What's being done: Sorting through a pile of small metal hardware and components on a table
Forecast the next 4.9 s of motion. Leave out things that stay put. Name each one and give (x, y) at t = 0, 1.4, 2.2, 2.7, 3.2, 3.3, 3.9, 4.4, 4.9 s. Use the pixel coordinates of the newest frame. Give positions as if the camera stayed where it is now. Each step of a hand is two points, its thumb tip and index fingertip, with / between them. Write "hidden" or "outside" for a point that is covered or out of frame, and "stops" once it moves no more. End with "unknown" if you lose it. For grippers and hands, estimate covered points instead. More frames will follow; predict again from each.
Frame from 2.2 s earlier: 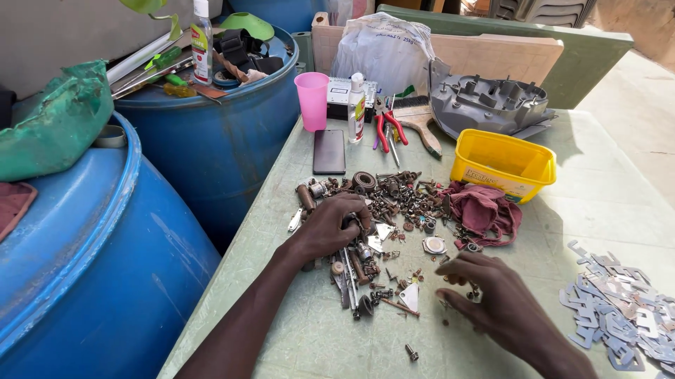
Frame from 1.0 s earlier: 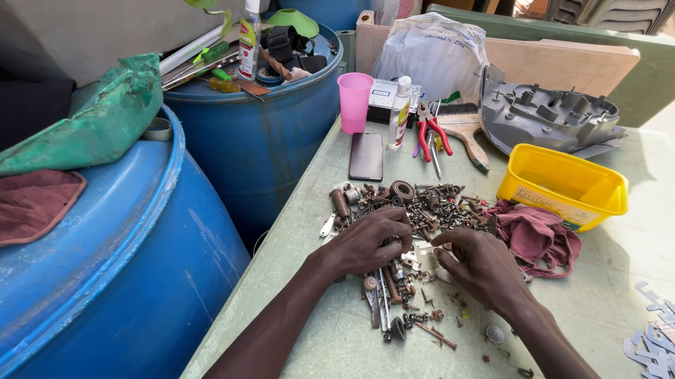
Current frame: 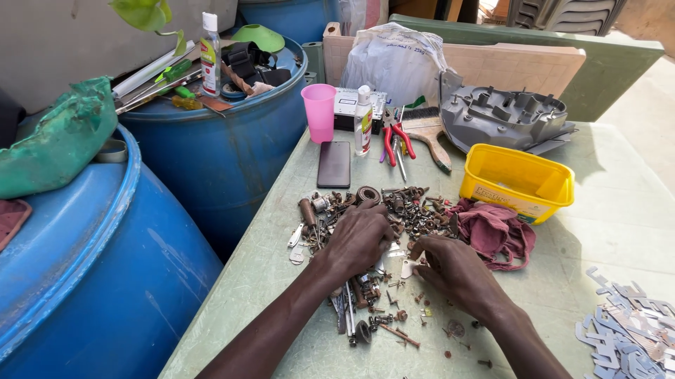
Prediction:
left hand: (386, 238)/(388, 246) (389, 248)/(392, 249) (412, 232)/(416, 235) (396, 261)/(395, 265) (393, 253)/(396, 248) (385, 265)/(389, 255) (382, 267)/(383, 261) (411, 232)/(412, 236) (354, 224)/(356, 218)
right hand: (412, 270)/(412, 261) (414, 246)/(409, 242) (431, 229)/(430, 226) (440, 227)/(437, 233) (445, 222)/(442, 228) (449, 223)/(446, 229) (443, 231)/(440, 240) (407, 240)/(404, 251) (441, 225)/(440, 240)

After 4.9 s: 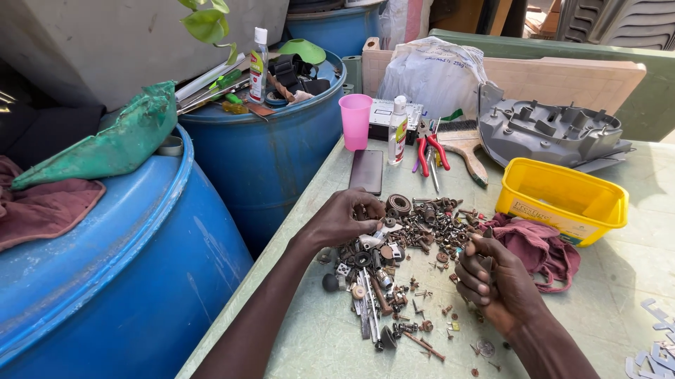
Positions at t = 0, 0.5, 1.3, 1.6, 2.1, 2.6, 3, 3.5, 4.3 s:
bunch of flat metal plates: (484, 264) (477, 264) (465, 265) (470, 261) (473, 261) (477, 262) hidden hidden hidden
left hand: (382, 228)/(384, 223) (396, 242)/(398, 240) (421, 227)/(427, 210) (391, 217)/(388, 219) (407, 229)/(407, 230) (399, 229)/(398, 230) (398, 242)/(395, 237) stops
right hand: (472, 237)/(470, 252) (450, 244)/(448, 261) (459, 235)/(441, 249) (469, 232)/(455, 251) (438, 246)/(431, 245) (474, 237)/(459, 243) (436, 270)/(432, 271) (434, 275)/(434, 278) (435, 277)/(441, 281)

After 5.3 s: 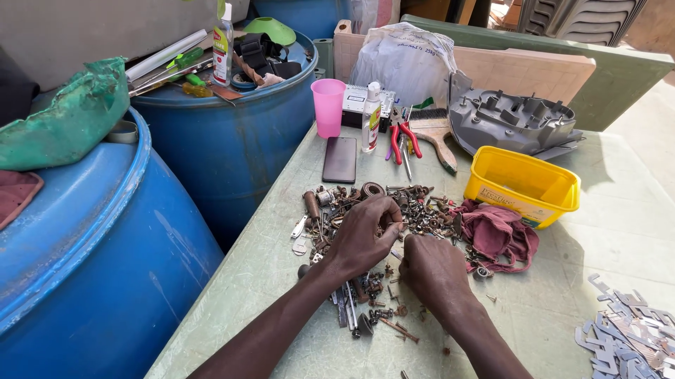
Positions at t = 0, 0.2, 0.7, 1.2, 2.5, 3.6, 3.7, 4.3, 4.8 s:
bunch of flat metal plates: hidden hidden hidden hidden hidden (437, 273) (439, 271) (535, 292) hidden
left hand: (399, 224)/(399, 222) (399, 226)/(398, 225) (397, 221)/(405, 223) (388, 215)/(402, 217) (390, 256)/(389, 256) (397, 209)/(414, 194) (420, 223)/(433, 197) (393, 206)/(396, 164) (375, 188)/(380, 158)
right hand: (408, 264)/(415, 260) (408, 265)/(415, 261) (407, 263)/(414, 263) (407, 264)/(413, 261) (413, 270)/(409, 264) (418, 236)/(399, 245) (415, 232)/(404, 248) (488, 252)/(482, 245) (621, 285)/(636, 321)

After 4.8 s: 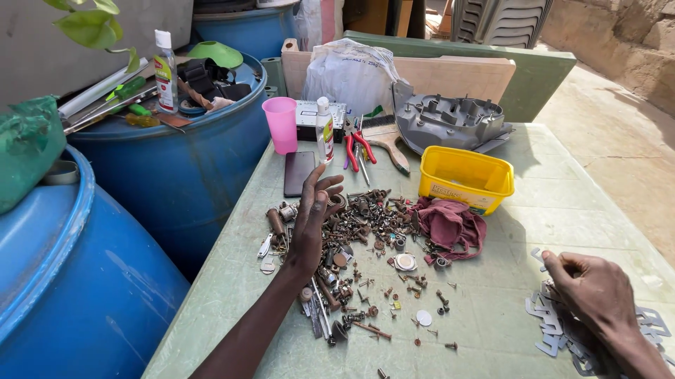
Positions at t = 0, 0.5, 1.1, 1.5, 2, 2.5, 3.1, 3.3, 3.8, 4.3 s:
perforated silver metal strip: (320, 308) (320, 308) (320, 308) (320, 308) (320, 308) (320, 308) (320, 308) (320, 308) (355, 242) (384, 214)
left hand: (322, 195)/(326, 166) (327, 212)/(330, 176) (313, 210)/(311, 178) (320, 216)/(318, 184) (320, 243)/(325, 238) (310, 237)/(319, 230) (316, 268)/(319, 267) (320, 264)/(321, 262) (315, 233)/(325, 235) (324, 253)/(329, 247)
right hand: (548, 253)/(564, 282) (490, 241)/(485, 235) (447, 198)/(447, 196) (435, 226)/(432, 206) (351, 262)/(346, 234) (360, 258)/(354, 237) (374, 273)/(381, 277) (337, 299)/(339, 272) (365, 256)/(372, 252) (391, 223)/(395, 231)

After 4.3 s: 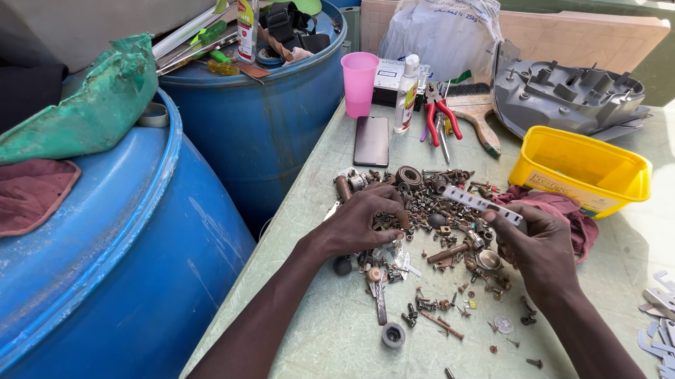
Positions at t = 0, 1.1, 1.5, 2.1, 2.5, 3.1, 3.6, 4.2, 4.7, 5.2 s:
perforated silver metal strip: (482, 205) (497, 243) (454, 252) (416, 258) (458, 239) (495, 226) (487, 233) (499, 227) (499, 228) (491, 232)
metal lever with round knob: (374, 277) (374, 277) (378, 273) (386, 250) (411, 239) (454, 225) (451, 225) (455, 222) (456, 224) (450, 227)
left hand: (401, 236)/(407, 231) (419, 237)/(426, 222) (382, 277)/(383, 268) (390, 240)/(393, 243) (409, 240)/(418, 231) (455, 230)/(463, 214) (454, 232)/(461, 211) (458, 234)/(460, 208) (452, 223)/(455, 216) (446, 222)/(448, 223)
right hand: (485, 216)/(488, 225) (506, 200)/(498, 231) (416, 262)/(416, 270) (392, 261)/(392, 271) (424, 238)/(418, 239) (466, 220)/(472, 244) (458, 232)/(459, 231) (468, 229)/(471, 230) (467, 230)/(470, 232) (459, 233)/(458, 238)

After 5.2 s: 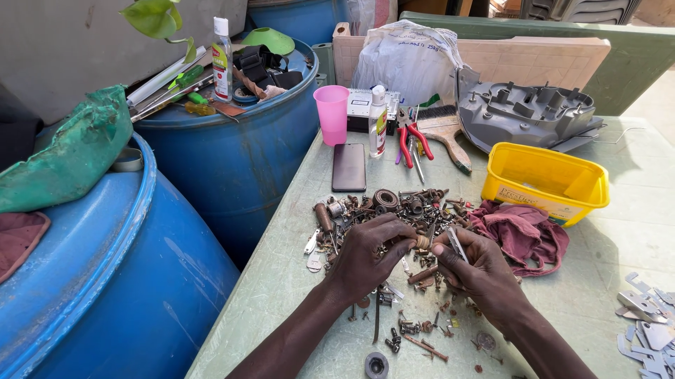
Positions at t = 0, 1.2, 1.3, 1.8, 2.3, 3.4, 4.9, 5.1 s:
left hand: (415, 239)/(417, 240) (419, 239)/(430, 230) (419, 238)/(429, 234) (423, 237)/(438, 251) (416, 232)/(429, 236) (413, 232)/(425, 231) (416, 234)/(422, 235) (416, 235)/(423, 237)

